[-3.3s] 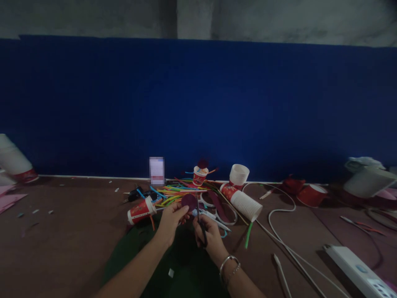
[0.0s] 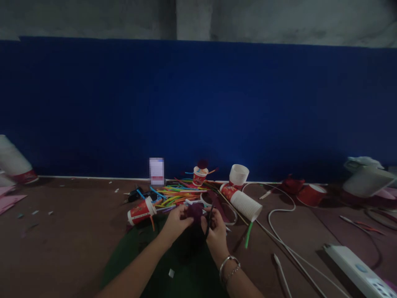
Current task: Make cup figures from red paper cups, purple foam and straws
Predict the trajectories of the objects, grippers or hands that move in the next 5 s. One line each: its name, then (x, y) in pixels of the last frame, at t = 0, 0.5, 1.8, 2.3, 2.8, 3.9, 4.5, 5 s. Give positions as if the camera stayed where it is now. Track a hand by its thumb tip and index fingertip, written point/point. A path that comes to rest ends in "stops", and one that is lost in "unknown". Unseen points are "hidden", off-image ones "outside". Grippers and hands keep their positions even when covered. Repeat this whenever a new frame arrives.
black-handled scissors: (210, 220) (209, 222) (203, 221) (206, 239) (204, 241) (197, 235) stops
purple foam circle: (194, 212) (180, 198) (179, 197) (177, 200) (175, 213) hidden (180, 198) (184, 200)
blue and white glue bottle: (196, 214) (196, 214) (196, 214) (196, 214) (196, 214) (202, 205) (194, 206) (194, 209)
left hand: (197, 219)/(194, 213) (183, 200)/(180, 204) (181, 200)/(180, 203) (178, 196)/(172, 203) (178, 204)/(175, 206) (184, 212)/(190, 206) (189, 192)/(187, 188) (193, 199)/(192, 192)
right hand: (201, 216)/(205, 211) (200, 215)/(202, 215) (194, 216)/(198, 214) (207, 244)/(209, 233) (205, 249)/(207, 235) (209, 214)/(208, 210) (204, 219)/(203, 212) (205, 216)/(203, 212)

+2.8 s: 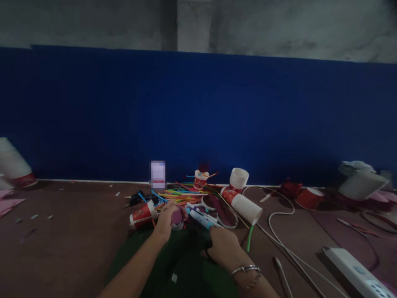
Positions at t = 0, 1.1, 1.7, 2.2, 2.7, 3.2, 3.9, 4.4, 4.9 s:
black-handled scissors: (207, 244) (200, 238) (200, 238) (200, 238) (200, 238) hidden hidden hidden hidden
purple foam circle: (177, 216) hidden (182, 202) (186, 204) (189, 205) (195, 221) (189, 216) stops
purple foam cylinder: (189, 223) (189, 223) hidden hidden hidden hidden (194, 222) (203, 220) (199, 224)
blue and white glue bottle: (200, 219) (206, 208) (198, 208) (199, 210) (201, 214) (230, 210) hidden hidden hidden
left hand: (180, 208)/(177, 209) (186, 216)/(191, 209) (191, 195)/(188, 191) (195, 202)/(194, 195) (199, 203)/(197, 196) (197, 223)/(200, 213) (187, 205)/(188, 201) (189, 210)/(187, 203) (176, 231)/(182, 208)
right hand: (207, 253)/(208, 238) (211, 217)/(210, 213) (205, 223)/(204, 215) (207, 219)/(204, 215) (209, 216)/(209, 224) (222, 207)/(221, 210) (197, 229)/(192, 208) (200, 225)/(202, 212) (197, 231)/(198, 214)

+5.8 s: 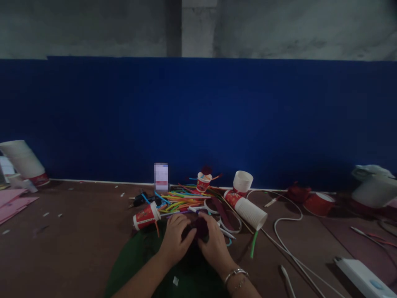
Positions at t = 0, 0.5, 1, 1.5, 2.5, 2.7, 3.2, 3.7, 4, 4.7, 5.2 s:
purple foam circle: (194, 226) (194, 224) (195, 224) (193, 222) (192, 218) (188, 230) hidden hidden hidden (195, 219) (191, 213)
purple foam cylinder: (202, 229) (200, 231) (201, 232) (200, 231) (198, 235) (200, 236) (206, 239) (212, 238) stops
left hand: (192, 229)/(194, 225) (189, 223)/(189, 229) (188, 224)/(189, 228) (188, 222)/(189, 227) (180, 231)/(187, 214) (179, 240)/(191, 223) (194, 274)/(199, 265) (195, 257)/(200, 245) (192, 248)/(197, 239) (196, 216)/(194, 223) (192, 216)/(191, 219)
right hand: (202, 235)/(199, 215) (200, 236)/(197, 217) (199, 236)/(196, 216) (202, 229)/(198, 222) (205, 230)/(199, 229) (201, 245)/(194, 244) (211, 247)/(202, 237) (224, 252)/(212, 239) (212, 222)/(209, 222) (219, 238)/(211, 228) (238, 262)/(223, 247)

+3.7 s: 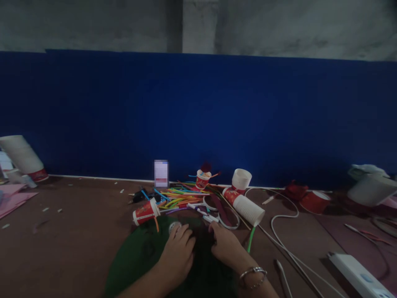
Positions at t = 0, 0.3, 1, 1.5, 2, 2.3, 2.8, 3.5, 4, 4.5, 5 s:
black-handled scissors: hidden hidden hidden (225, 243) (206, 228) (197, 229) (199, 232) stops
purple foam circle: hidden hidden (194, 215) (190, 209) (185, 207) (187, 209) (193, 213) stops
left hand: (193, 252)/(198, 240) (191, 243)/(195, 235) (195, 212)/(193, 219) (191, 212)/(190, 215) (187, 208)/(183, 216) (189, 209)/(184, 219) (193, 213)/(187, 224) (193, 214)/(189, 223) (194, 212)/(194, 214) (195, 212)/(195, 214) (195, 212)/(193, 219)
right hand: (221, 247)/(210, 234) (210, 218)/(207, 218) (217, 233)/(209, 224) (235, 256)/(221, 243) (197, 230)/(200, 227) (189, 230)/(190, 230) stops

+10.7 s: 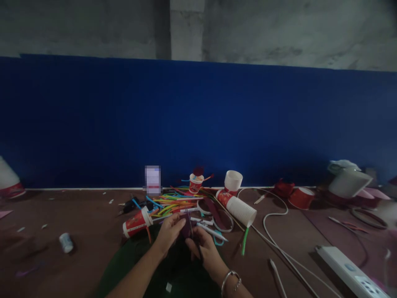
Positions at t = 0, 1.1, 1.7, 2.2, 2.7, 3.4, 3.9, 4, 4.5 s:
black-handled scissors: (194, 237) (194, 237) (194, 238) (193, 237) (193, 237) (198, 230) (203, 230) (202, 228) (197, 236)
blue and white glue bottle: (66, 243) (66, 243) (66, 243) (66, 243) (66, 243) (111, 215) (184, 211) (188, 213) (176, 218)
left hand: (189, 219)/(188, 222) (187, 218)/(186, 222) (188, 218)/(187, 221) (186, 218)/(187, 220) (186, 218)/(186, 222) (109, 214)/(116, 208) (184, 212)/(185, 206) (189, 215)/(190, 209) (192, 216)/(193, 220)
right hand: (186, 239)/(189, 240) (185, 241)/(188, 241) (184, 240)/(188, 239) (184, 241)/(188, 240) (184, 241)/(188, 241) (190, 231)/(193, 234) (195, 229)/(196, 231) (195, 229)/(196, 230) (189, 237)/(192, 237)

